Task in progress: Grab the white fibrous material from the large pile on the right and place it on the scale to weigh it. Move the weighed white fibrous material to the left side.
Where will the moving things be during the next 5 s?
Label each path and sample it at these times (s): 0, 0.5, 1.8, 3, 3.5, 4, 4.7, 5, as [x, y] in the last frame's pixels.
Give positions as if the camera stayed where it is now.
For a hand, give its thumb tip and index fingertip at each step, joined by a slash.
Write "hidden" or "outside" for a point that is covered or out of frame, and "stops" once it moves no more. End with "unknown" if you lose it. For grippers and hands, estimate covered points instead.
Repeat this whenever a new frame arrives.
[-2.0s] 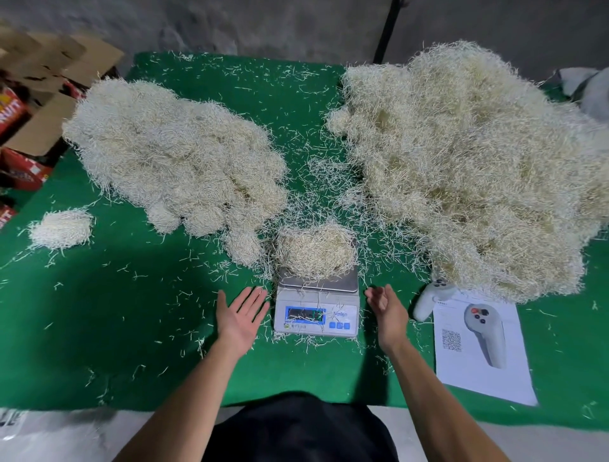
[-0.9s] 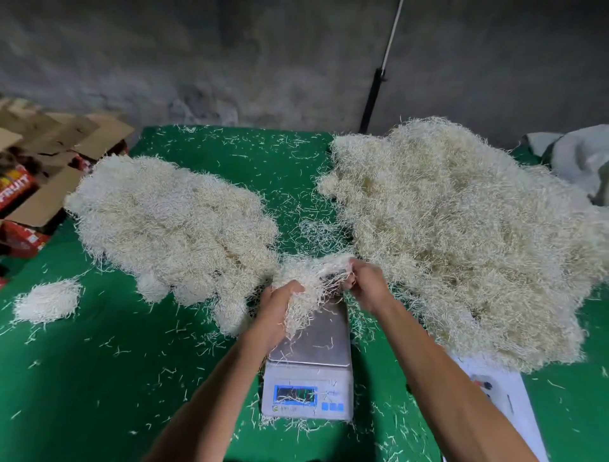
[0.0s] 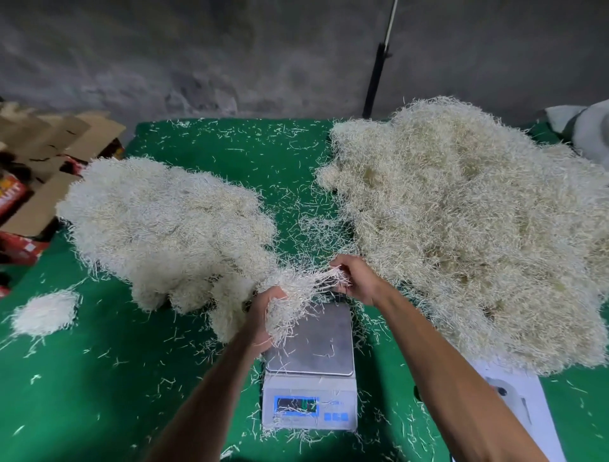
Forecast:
bunch of white fibers: [293, 297] [291, 313] [290, 327] [302, 328] [302, 328] [268, 299] [211, 302] [172, 315]
left hand: [290, 297]/[289, 304] [283, 289]/[288, 294] [282, 331]/[281, 322] [224, 371]/[255, 373] [246, 344]/[264, 348] [252, 282]/[278, 287] [192, 285]/[222, 281] [130, 304]/[151, 301]
right hand: [331, 262]/[336, 266] [306, 276]/[302, 283] [342, 290]/[347, 282] [363, 374]/[359, 362] [368, 347]/[358, 342] [254, 285]/[251, 283] [194, 294]/[204, 302] [163, 305]/[169, 294]

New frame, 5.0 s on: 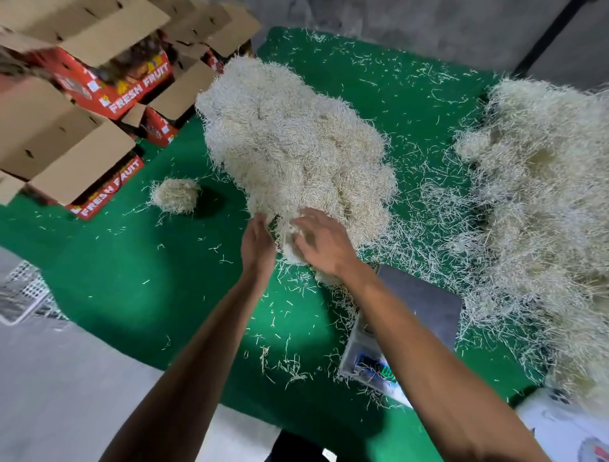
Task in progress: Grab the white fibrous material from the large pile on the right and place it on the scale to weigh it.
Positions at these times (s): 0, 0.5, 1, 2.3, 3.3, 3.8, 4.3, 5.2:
bunch of white fibers: [290, 240] [295, 254] stops
bunch of white fibers: hidden hidden [499, 279] [586, 147] [568, 128] [561, 117] [469, 120] [470, 234]
left hand: [260, 217]/[273, 219] [392, 228]/[396, 227] [505, 256]/[504, 236] outside/[594, 98] [549, 93]/[569, 92] [534, 60]/[534, 64] [434, 90]/[428, 110] [450, 224]/[441, 218]
right hand: [292, 229]/[291, 219] [399, 239]/[401, 221] [497, 297]/[500, 271] outside outside outside outside [453, 249]/[433, 256]

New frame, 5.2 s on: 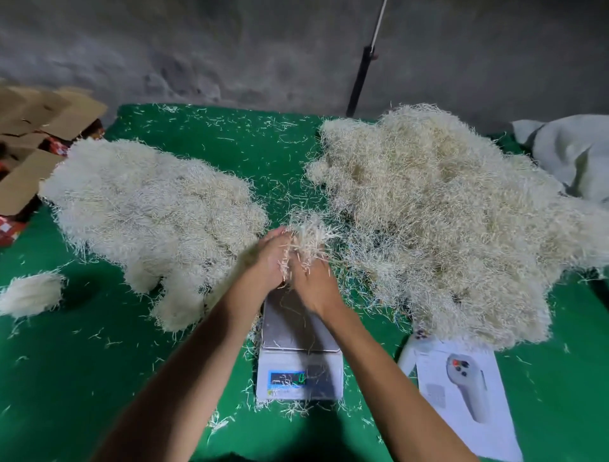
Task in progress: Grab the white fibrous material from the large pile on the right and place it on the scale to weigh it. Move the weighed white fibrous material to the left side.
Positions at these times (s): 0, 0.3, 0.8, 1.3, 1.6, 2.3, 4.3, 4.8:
bunch of white fibers: [306, 240] [303, 289] [300, 309] [300, 309] [300, 309] [299, 296] [291, 265] [302, 295]
left hand: [293, 237]/[290, 234] [301, 278]/[280, 273] [280, 297]/[264, 288] [182, 372]/[229, 361] [181, 370]/[226, 360] [292, 280]/[283, 285] [282, 242]/[279, 239] [309, 289]/[289, 286]
right hand: [294, 256]/[290, 266] [311, 287]/[322, 300] [357, 299]/[347, 311] [387, 346]/[360, 351] [389, 345]/[362, 349] [308, 279]/[321, 285] [308, 229]/[304, 231] [317, 263]/[313, 294]

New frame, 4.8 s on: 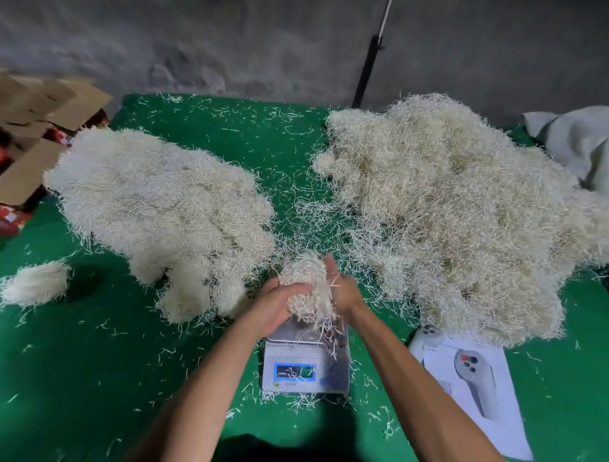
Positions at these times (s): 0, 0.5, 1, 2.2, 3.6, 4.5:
bunch of white fibers: [308, 288] [312, 301] [307, 301] [310, 275] [271, 182] [223, 183]
left hand: [317, 281]/[296, 279] [295, 297]/[275, 294] [200, 351]/[236, 349] [302, 278]/[309, 272] [258, 163]/[291, 159] [194, 178]/[205, 184]
right hand: [325, 255]/[320, 287] [339, 288]/[338, 295] [391, 344]/[370, 345] [303, 261]/[321, 262] [258, 168]/[253, 152] [237, 155]/[243, 158]

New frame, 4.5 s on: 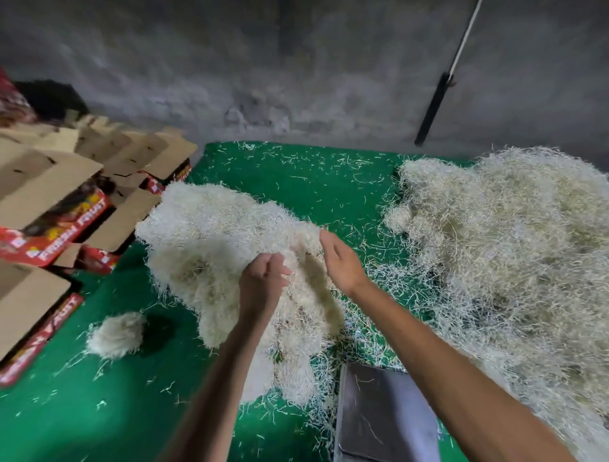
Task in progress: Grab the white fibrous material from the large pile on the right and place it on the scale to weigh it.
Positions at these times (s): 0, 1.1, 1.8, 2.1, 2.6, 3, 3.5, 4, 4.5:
bunch of white fibers: hidden [436, 320] [433, 284] [447, 236] [472, 228] [397, 374] [381, 406] stops
small tuft of white fibers: hidden hidden hidden hidden hidden hidden hidden [425, 298] [424, 279]
left hand: [276, 256]/[286, 262] [429, 306]/[427, 306] [459, 246]/[449, 253] [535, 198]/[455, 182] [471, 212]/[477, 241] [408, 374]/[378, 355] [399, 343]/[395, 333] [421, 299]/[417, 302] [417, 283]/[415, 289]
right hand: [322, 232]/[323, 228] [462, 317]/[462, 309] [459, 352]/[473, 340] [460, 278]/[471, 246] [496, 207]/[492, 198] [416, 386]/[422, 363] [450, 342]/[456, 326] [416, 325]/[408, 316] [439, 264]/[419, 278]

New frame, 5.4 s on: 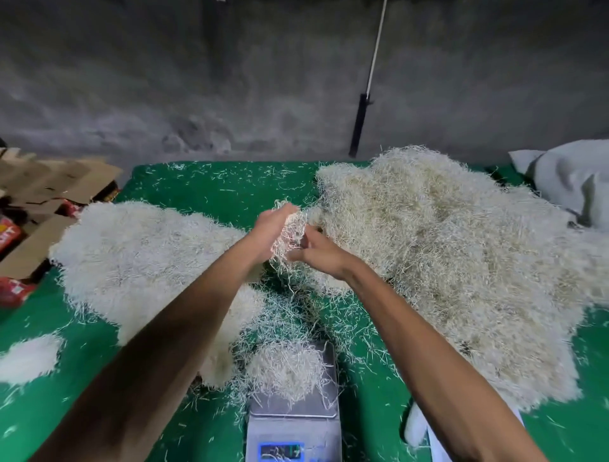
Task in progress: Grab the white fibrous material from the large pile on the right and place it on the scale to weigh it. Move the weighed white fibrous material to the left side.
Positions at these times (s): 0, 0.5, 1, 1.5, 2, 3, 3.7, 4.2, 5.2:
bunch of white fibers: [285, 371] [285, 371] [285, 371] [287, 365] [276, 366] [276, 366] [276, 366] [276, 366] [258, 342]
small tuft of white fibers: [288, 236] [245, 280] [269, 310] [284, 347] hidden hidden hidden hidden hidden
left hand: [299, 208]/[285, 213] [252, 260]/[233, 252] [270, 300]/[269, 296] [262, 357]/[255, 352] [215, 402]/[231, 405] [229, 356]/[244, 361] [235, 366]/[241, 367] [220, 395]/[235, 395] [255, 337]/[260, 326]
right hand: [282, 259]/[287, 236] [341, 248]/[340, 256] [267, 316]/[274, 315] [299, 348]/[304, 337] [347, 393]/[344, 392] [288, 328]/[288, 324] [261, 345]/[273, 343] [346, 409]/[347, 398] [250, 317]/[264, 313]

